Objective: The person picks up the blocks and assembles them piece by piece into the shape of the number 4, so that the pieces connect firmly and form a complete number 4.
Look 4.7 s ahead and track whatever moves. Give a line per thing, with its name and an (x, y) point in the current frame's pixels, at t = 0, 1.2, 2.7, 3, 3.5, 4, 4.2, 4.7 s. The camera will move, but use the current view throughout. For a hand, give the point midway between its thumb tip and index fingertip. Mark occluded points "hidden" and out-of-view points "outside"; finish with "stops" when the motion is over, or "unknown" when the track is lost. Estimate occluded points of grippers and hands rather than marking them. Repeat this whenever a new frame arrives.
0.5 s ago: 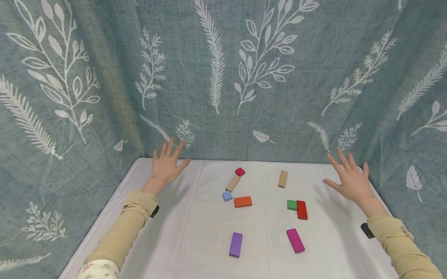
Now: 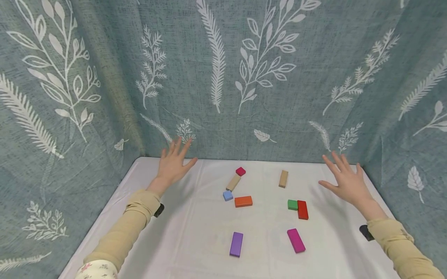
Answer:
right hand: (310, 168) (289, 186) (279, 217) (280, 224) (283, 233) stops

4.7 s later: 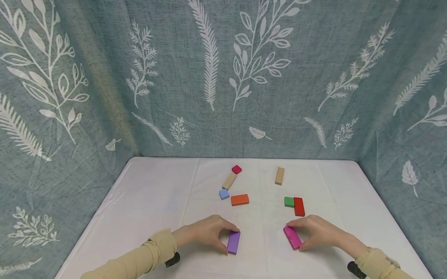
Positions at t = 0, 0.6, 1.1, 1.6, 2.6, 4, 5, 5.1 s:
purple rectangular block: (233, 243) (234, 236) (236, 231) (245, 224) (260, 217) (263, 214) stops
magenta rectangular block: (293, 237) (291, 231) (291, 223) (292, 221) (292, 222) (284, 222) (280, 225) (277, 227)
left hand: (225, 239) (226, 233) (228, 227) (236, 221) (251, 214) (254, 212) stops
right hand: (280, 234) (279, 227) (281, 220) (282, 218) (282, 219) (274, 220) (269, 223) (267, 224)

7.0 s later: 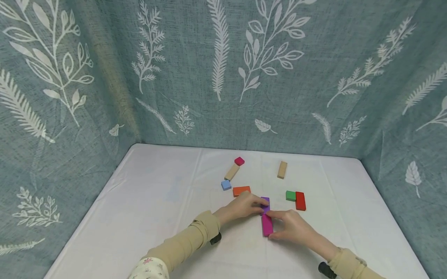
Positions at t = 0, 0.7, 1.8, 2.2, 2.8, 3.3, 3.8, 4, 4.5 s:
right hand: (257, 222) (254, 222) (265, 211) (273, 203) (278, 191) (278, 194) (278, 195) (278, 195) (275, 189)

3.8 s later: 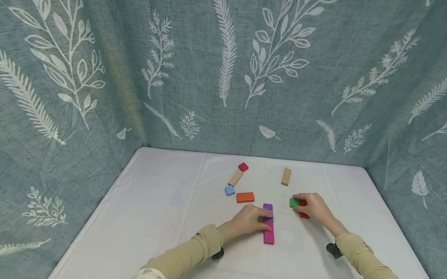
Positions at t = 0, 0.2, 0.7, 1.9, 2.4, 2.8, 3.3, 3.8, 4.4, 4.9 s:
small green block: (295, 202) (294, 203) (291, 197) (272, 192) (269, 197) stops
right hand: (282, 201) (282, 201) (279, 195) (260, 191) (258, 195) (257, 197) (256, 198) (259, 194) (290, 189) (298, 197)

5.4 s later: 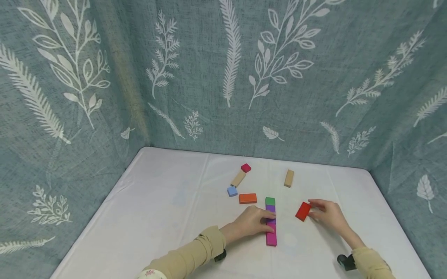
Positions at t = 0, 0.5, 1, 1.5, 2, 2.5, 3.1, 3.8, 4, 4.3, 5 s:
red rectangular block: (303, 211) (301, 213) (301, 210) (302, 200) (300, 190) (296, 190) (290, 197) (287, 201) stops
right hand: (297, 205) (292, 207) (295, 207) (297, 198) (296, 189) (291, 188) (286, 193) (281, 199) stops

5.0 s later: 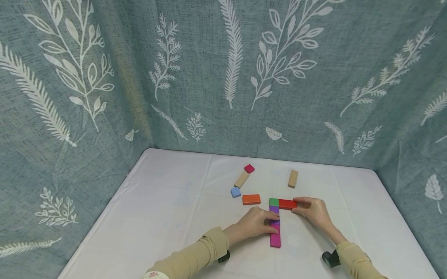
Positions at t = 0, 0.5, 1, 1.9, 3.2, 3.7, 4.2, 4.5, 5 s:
right hand: (282, 202) (281, 203) (281, 203) (282, 192) (288, 180) (284, 179) stops

